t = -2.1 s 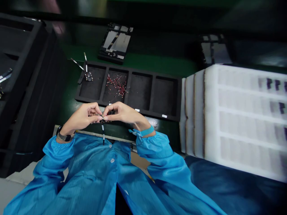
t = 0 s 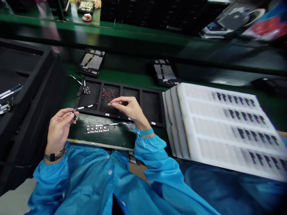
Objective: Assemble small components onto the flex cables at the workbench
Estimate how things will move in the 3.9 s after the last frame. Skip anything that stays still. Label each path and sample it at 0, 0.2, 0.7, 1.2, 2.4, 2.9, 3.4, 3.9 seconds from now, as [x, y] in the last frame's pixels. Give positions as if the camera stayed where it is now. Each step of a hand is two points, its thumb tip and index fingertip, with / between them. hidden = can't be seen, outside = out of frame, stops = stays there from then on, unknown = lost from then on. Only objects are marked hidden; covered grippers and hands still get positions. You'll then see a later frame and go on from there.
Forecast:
flex cable with small circuit board: [76, 112] [79, 109] [99, 103] [105, 108] [106, 109] [87, 46] hidden hidden
left hand: [76, 114]/[73, 110] [81, 111]/[77, 107] [101, 104]/[96, 101] [107, 106]/[101, 104] [109, 107]/[102, 105] [92, 48]/[89, 42] [75, 66]/[75, 63] [90, 101]/[90, 99]
right hand: [112, 104]/[111, 104] [112, 104]/[112, 105] [109, 107]/[108, 110] [107, 111]/[107, 114] [107, 111]/[107, 113] [127, 99]/[124, 96] [131, 96]/[128, 96] [120, 105]/[120, 108]

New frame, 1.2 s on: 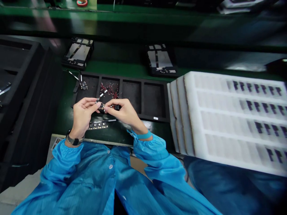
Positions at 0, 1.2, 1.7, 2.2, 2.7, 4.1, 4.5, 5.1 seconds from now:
flex cable with small circuit board: [101, 105] [102, 106] [79, 36] hidden hidden hidden hidden hidden
flex cable with small circuit board: [87, 126] [87, 126] [87, 126] [87, 126] [87, 126] [86, 125] [85, 117] [101, 120]
left hand: [103, 103]/[97, 100] [105, 104]/[98, 102] [85, 38]/[80, 31] [71, 60]/[69, 56] [85, 98]/[84, 96] [85, 125]/[86, 126] [85, 118]/[85, 112] [100, 117]/[102, 117]
right hand: [103, 107]/[104, 111] [102, 108]/[103, 110] [125, 94]/[122, 91] [129, 90]/[127, 90] [117, 101]/[117, 103] [96, 124]/[95, 126] [101, 117]/[101, 120] [101, 122]/[104, 125]

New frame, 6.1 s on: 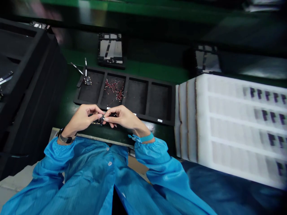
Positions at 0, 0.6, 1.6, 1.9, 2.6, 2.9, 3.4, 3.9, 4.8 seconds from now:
flex cable with small circuit board: [102, 119] [97, 114] [77, 102] [96, 98] [105, 105] [106, 105] [107, 105] [96, 70] hidden
left hand: [104, 116]/[104, 116] [98, 112]/[96, 110] [80, 104]/[75, 99] [98, 101]/[91, 98] [108, 104]/[100, 101] [109, 105]/[101, 101] [110, 105]/[102, 102] [96, 65]/[94, 60] [81, 50]/[82, 51]
right hand: [102, 120]/[104, 122] [111, 104]/[111, 107] [110, 100]/[110, 101] [108, 104]/[108, 106] [106, 107]/[107, 109] [105, 107]/[107, 110] [105, 108]/[108, 110] [119, 101]/[117, 96] [120, 102]/[118, 103]

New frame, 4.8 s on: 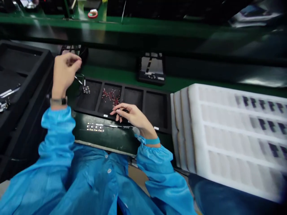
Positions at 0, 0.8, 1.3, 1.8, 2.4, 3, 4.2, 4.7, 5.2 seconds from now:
flex cable with small circuit board: [89, 127] [88, 128] [83, 124] [100, 123] [100, 124] [99, 126] [76, 117] [75, 107] [95, 111]
left hand: [80, 67]/[81, 67] [88, 129]/[88, 128] [83, 124]/[84, 121] [99, 121]/[101, 117] [100, 122]/[103, 120] [100, 124]/[102, 122] [76, 121]/[76, 113] [79, 111]/[74, 104] [97, 111]/[90, 109]
right hand: [114, 111]/[113, 112] [99, 135]/[92, 137] [105, 122]/[104, 125] [103, 123]/[103, 126] [102, 124]/[103, 128] [98, 126]/[100, 127] [107, 104]/[106, 105] [101, 110]/[101, 112] [99, 114]/[98, 116]

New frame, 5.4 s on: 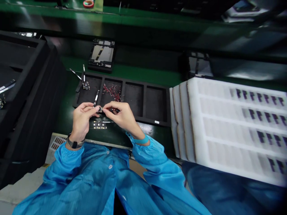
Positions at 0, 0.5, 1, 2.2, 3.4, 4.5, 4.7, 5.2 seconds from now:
flex cable with small circuit board: [96, 125] [96, 125] [96, 125] [96, 125] [96, 125] [96, 125] [91, 123] [89, 123]
left hand: [102, 107]/[93, 105] [104, 109]/[96, 107] [104, 107]/[95, 106] [106, 111]/[97, 108] [78, 53]/[77, 49] [94, 127]/[95, 128] [93, 124]/[92, 122] [90, 123]/[91, 117]
right hand: [103, 109]/[101, 112] [103, 112]/[103, 113] [104, 111]/[102, 114] [103, 113]/[104, 115] [110, 112]/[110, 115] [103, 132]/[100, 133] [101, 132]/[98, 134] [103, 118]/[102, 120]

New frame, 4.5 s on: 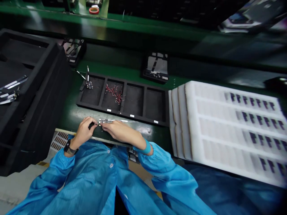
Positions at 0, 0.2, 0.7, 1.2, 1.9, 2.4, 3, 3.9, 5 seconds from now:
flex cable with small circuit board: [98, 122] [93, 120] [93, 119] [101, 117] [101, 119] [101, 120] [102, 121] [81, 118] [86, 105]
left hand: [96, 124]/[97, 125] [95, 121]/[94, 119] [93, 119]/[95, 113] [101, 116]/[103, 114] [101, 115]/[101, 114] [101, 117]/[102, 116] [103, 118]/[102, 117] [80, 117]/[80, 114] [87, 106]/[82, 103]
right hand: [105, 129]/[101, 131] [103, 128]/[100, 130] [106, 114]/[105, 116] [105, 116]/[104, 119] [103, 118]/[104, 121] [102, 120]/[104, 122] [101, 121]/[103, 123] [112, 95]/[111, 95] [112, 100]/[112, 101]

